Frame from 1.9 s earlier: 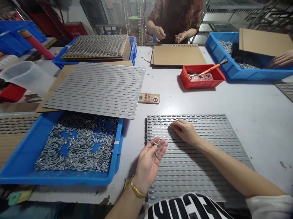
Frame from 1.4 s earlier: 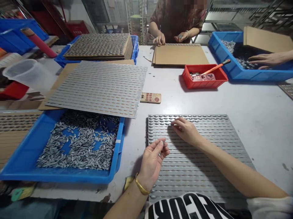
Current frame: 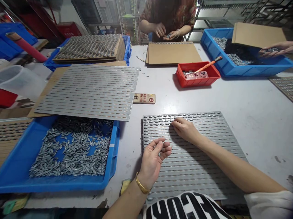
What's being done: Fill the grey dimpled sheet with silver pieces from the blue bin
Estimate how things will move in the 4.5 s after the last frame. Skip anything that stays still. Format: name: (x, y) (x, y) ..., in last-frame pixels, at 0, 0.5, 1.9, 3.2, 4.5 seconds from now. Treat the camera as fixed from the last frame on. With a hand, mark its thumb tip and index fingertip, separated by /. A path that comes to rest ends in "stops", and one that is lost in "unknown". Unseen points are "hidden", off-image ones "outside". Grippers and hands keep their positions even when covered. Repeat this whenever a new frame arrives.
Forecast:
small bunch of silver pieces: (160, 152) (163, 153) (167, 152) (168, 155) (164, 146)
left hand: (162, 142)/(164, 140) (165, 142)/(165, 142) (170, 142)/(169, 143) (172, 145)/(171, 142) (167, 142)/(164, 137)
right hand: (175, 125)/(172, 126) (170, 146)/(165, 142) (179, 125)/(176, 123) (184, 124)/(181, 125) (191, 124)/(188, 123)

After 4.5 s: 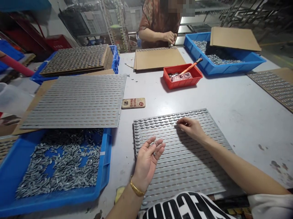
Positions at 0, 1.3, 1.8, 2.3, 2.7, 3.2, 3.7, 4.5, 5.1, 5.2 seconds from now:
small bunch of silver pieces: (153, 148) (157, 150) (156, 158) (148, 163) (143, 167) (134, 164) (130, 160) (132, 166) hidden hidden
left hand: (156, 144)/(154, 139) (163, 150)/(161, 141) (159, 149)/(159, 144) (149, 151)/(152, 148) (144, 155)/(145, 152) (142, 159)/(142, 161) (127, 152)/(129, 147) (131, 153)/(134, 155) (136, 153)/(136, 150) (137, 153)/(135, 150)
right hand: (179, 124)/(177, 123) (178, 133)/(174, 132) (182, 121)/(180, 122) (182, 121)/(181, 121) (153, 153)/(146, 149) (143, 163)/(144, 163) (146, 135)/(143, 136) (146, 135)/(143, 135) (141, 153)/(136, 154) (142, 153)/(135, 153)

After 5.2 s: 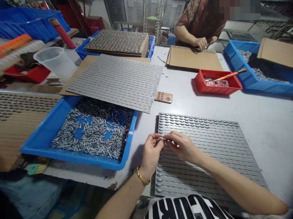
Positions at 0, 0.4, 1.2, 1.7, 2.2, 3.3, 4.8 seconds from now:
single silver piece: (163, 139) (174, 134) (168, 127) (166, 127) hidden hidden hidden
left hand: (165, 140)/(162, 137) (153, 141)/(149, 132) (154, 140)/(152, 136) (152, 138)/(152, 136) (145, 133)/(153, 133) (111, 126)/(109, 120) (131, 124)/(134, 121)
right hand: (169, 142)/(162, 139) (174, 135)/(174, 135) (170, 129)/(168, 128) (168, 127)/(167, 129) (166, 135)/(163, 132) (170, 134)/(166, 135) (181, 155)/(178, 151)

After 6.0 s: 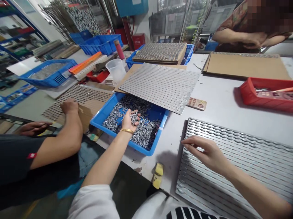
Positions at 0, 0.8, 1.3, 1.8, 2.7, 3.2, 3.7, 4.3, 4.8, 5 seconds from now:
large handful of silver pieces: (134, 118) (141, 122) (144, 126) (182, 150) (179, 140) (179, 143) (182, 146) (179, 145) (181, 146) (182, 146)
left hand: (133, 108)/(137, 112) (143, 116)/(143, 111) (143, 117)/(153, 111) (181, 139)/(184, 136) (178, 132)/(183, 130) (178, 135)/(182, 134) (181, 137)/(186, 135) (178, 136)/(182, 134) (181, 137)/(184, 134) (182, 137)/(186, 134)
right hand: (187, 147)/(182, 145) (143, 111)/(140, 117) (137, 111)/(132, 118) (192, 146)/(183, 140) (211, 141)/(209, 141) (197, 137)/(195, 137) (198, 138)/(196, 140) (198, 137)/(195, 138) (198, 138)/(196, 139) (198, 137)/(194, 136)

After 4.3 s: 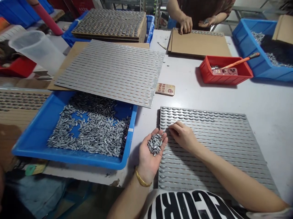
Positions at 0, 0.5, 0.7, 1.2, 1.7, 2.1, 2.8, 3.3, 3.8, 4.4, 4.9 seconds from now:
large handful of silver pieces: (155, 144) (157, 145) (158, 146) (159, 147) (153, 146) (154, 151) (150, 154) (153, 156) (161, 162) (156, 159) (153, 159)
left hand: (152, 135)/(156, 130) (155, 135)/(158, 130) (156, 136)/(159, 130) (158, 136)/(162, 130) (151, 136)/(155, 132) (151, 141)/(156, 136) (148, 144)/(152, 137) (151, 145)/(156, 139) (160, 149)/(163, 147) (155, 147)/(160, 142) (152, 148)/(157, 141)
right hand: (172, 129)/(169, 130) (171, 129)/(170, 131) (171, 130)/(168, 129) (172, 140)/(167, 140) (175, 136)/(168, 136) (174, 137)/(167, 134) (174, 139)/(172, 139) (171, 137)/(170, 137) (169, 150)/(159, 148) (174, 144)/(172, 143) (173, 141)/(169, 141)

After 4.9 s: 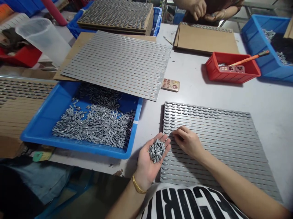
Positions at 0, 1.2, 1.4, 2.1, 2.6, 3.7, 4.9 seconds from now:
large handful of silver pieces: (157, 151) (155, 151) (154, 152) (161, 156) (149, 152) (156, 158) (149, 158)
left hand: (156, 140)/(160, 134) (154, 141)/(158, 135) (153, 141)/(157, 135) (159, 143)/(162, 139) (149, 141)/(152, 138) (154, 145)/(158, 139) (147, 148)/(151, 143)
right hand: (176, 135)/(172, 135) (179, 140)/(174, 139) (178, 141)/(171, 139) (171, 147)/(163, 141) (181, 143)/(176, 143) (174, 149)/(168, 143) (178, 149)/(172, 148)

